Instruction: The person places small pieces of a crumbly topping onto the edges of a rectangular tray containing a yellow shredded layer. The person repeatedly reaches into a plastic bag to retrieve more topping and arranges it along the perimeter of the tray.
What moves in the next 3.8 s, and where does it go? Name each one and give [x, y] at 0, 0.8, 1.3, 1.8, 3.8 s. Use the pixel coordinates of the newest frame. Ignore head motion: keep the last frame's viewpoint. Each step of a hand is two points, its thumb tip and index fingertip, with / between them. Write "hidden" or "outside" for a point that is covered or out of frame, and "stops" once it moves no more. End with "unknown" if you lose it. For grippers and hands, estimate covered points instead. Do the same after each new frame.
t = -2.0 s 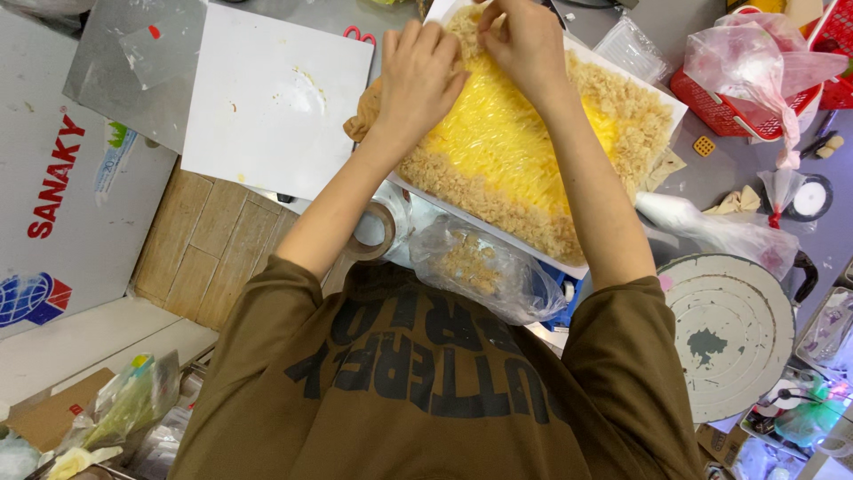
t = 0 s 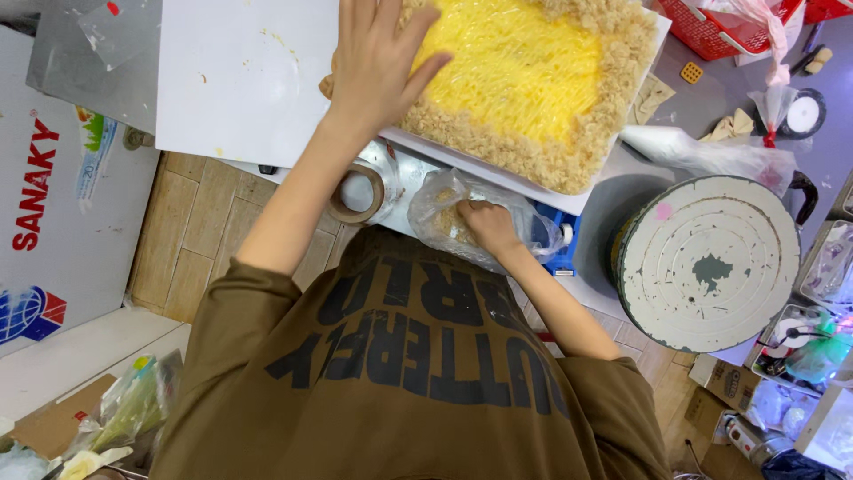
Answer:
left hand: [442, 57]/[424, 21] [409, 142]/[399, 125] [396, 132]/[388, 116] [371, 135]/[363, 119] [610, 34]/[604, 9]

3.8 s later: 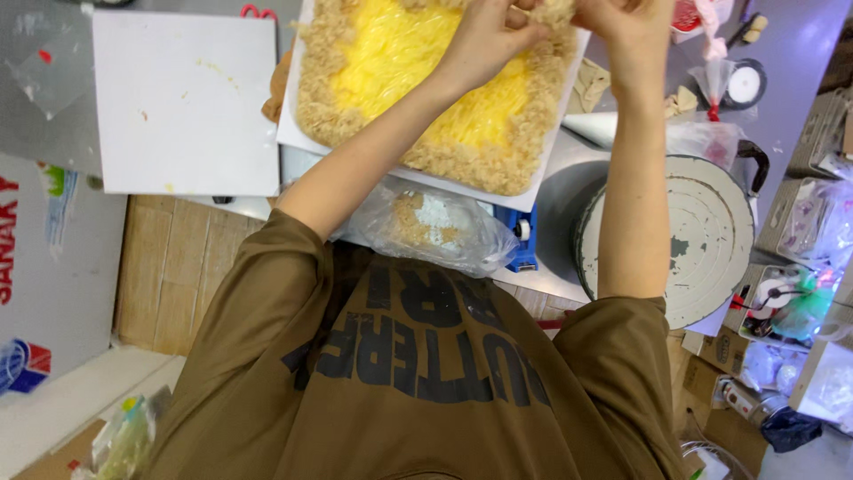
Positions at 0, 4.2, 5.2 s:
clump of tan crumbly topping: [553, 12] [556, 52] [525, 146]
left hand: [546, 31]/[537, 6] [533, 63]/[534, 22] [524, 144]/[520, 124]
right hand: outside [556, 62]/[591, 32] [532, 158]/[548, 118]

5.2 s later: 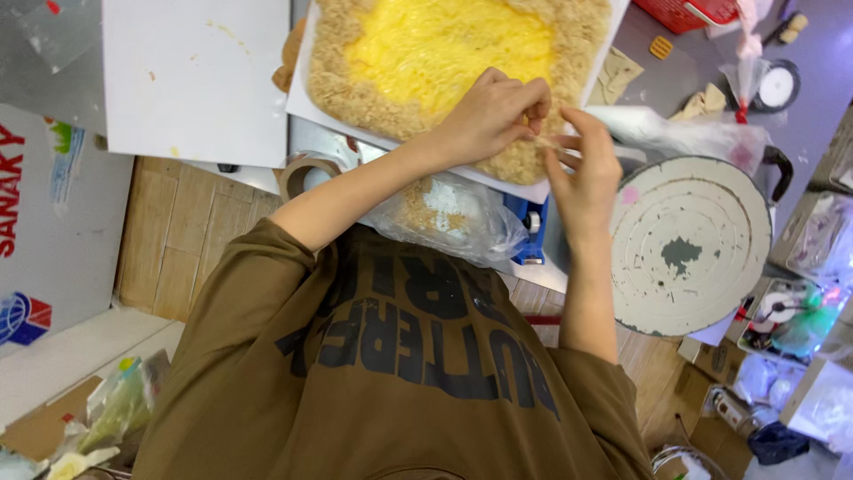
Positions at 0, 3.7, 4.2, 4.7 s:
right hand: [547, 151]/[567, 109] [534, 171]/[543, 147] [521, 170]/[527, 146] [441, 225]/[425, 214]

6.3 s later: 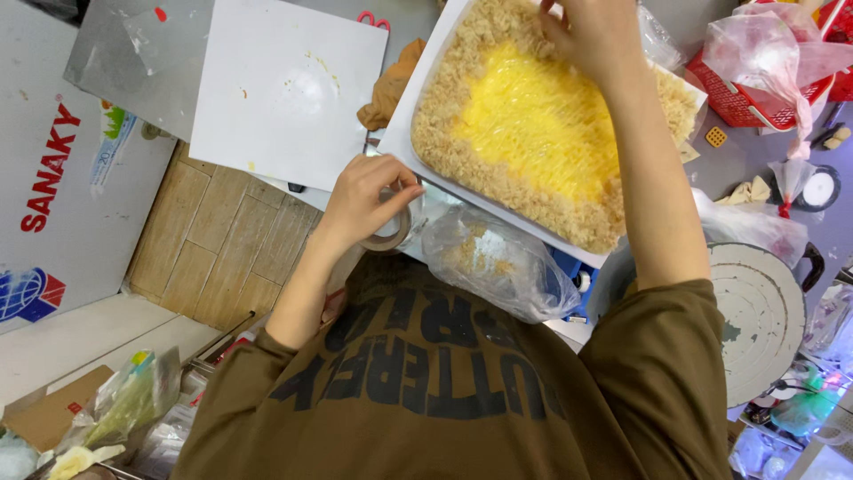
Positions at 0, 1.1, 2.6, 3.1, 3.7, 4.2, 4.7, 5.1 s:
left hand: [425, 190]/[409, 189] [498, 276]/[504, 271] [561, 46]/[562, 44] [565, 43]/[573, 37] [524, 90]/[540, 83] [472, 158]/[485, 142] [491, 171]/[503, 157] [494, 187]/[505, 174]

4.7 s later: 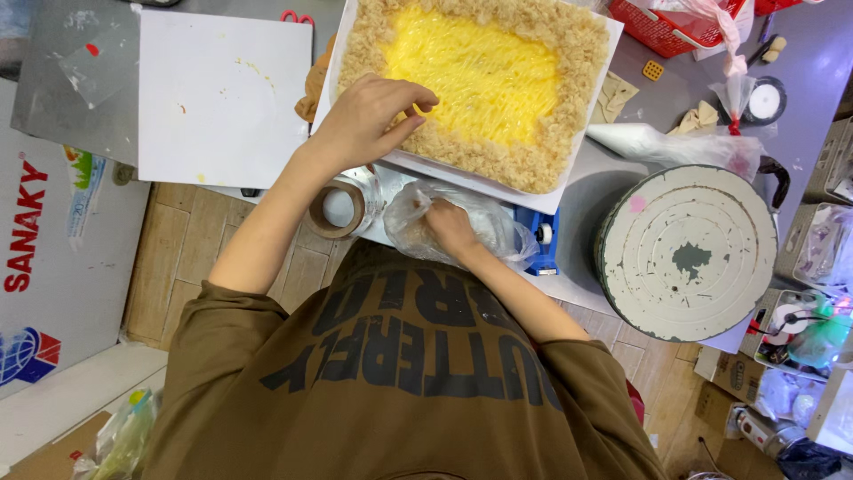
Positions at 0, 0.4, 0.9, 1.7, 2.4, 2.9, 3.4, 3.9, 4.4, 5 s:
clump of tan crumbly topping: hidden [439, 236] [451, 232] [594, 43] [609, 50] [655, 61] [614, 69] [634, 114] [589, 138] [615, 147]
left hand: [421, 118]/[429, 102] [427, 133]/[435, 119] [451, 172]/[462, 154] [519, 32]/[506, 26] [577, 45]/[574, 19] unknown
right hand: [424, 220]/[423, 207] [446, 238]/[454, 222] [463, 232]/[477, 213] [591, 57]/[634, 35] [614, 61]/[659, 37] [655, 72]/[694, 57] [617, 80]/[662, 60] [638, 116]/[685, 99] [592, 146]/[642, 119] [619, 149]/[668, 131]

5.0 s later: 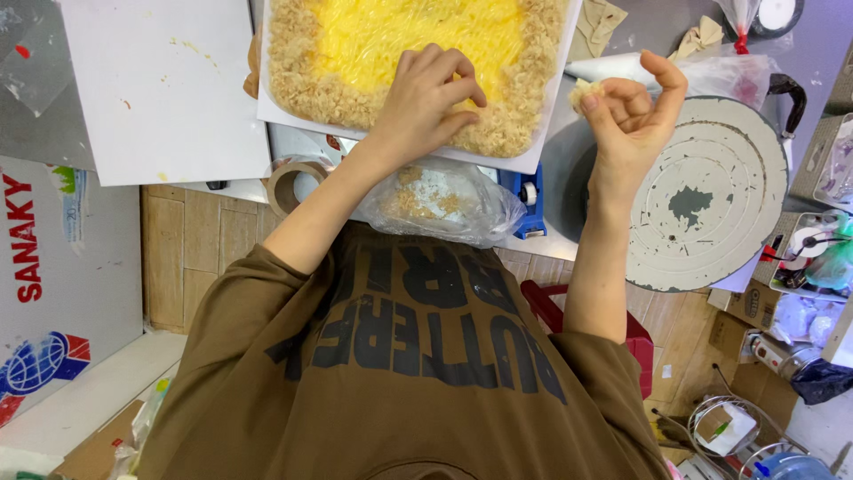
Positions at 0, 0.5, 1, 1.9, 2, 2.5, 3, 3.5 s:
clear plastic bag of crumbly topping: [435, 201] [435, 201] [435, 201] [435, 201] [435, 201] [435, 201] [423, 192] [280, 212]
clump of tan crumbly topping: [584, 95] [483, 102] hidden hidden hidden hidden hidden hidden
left hand: [476, 119]/[472, 107] [464, 94]/[457, 90] [317, 78]/[304, 68] [346, 110]/[334, 105] [347, 114]/[333, 110] [407, 202]/[406, 185] [395, 217]/[370, 145] [209, 217]/[151, 170]
right hand: [589, 97]/[644, 67] [493, 104]/[530, 56] [449, 105]/[470, 57] [433, 92]/[420, 57] [431, 89]/[421, 49] [456, 164]/[442, 135] [480, 243]/[479, 207] [357, 310]/[323, 280]

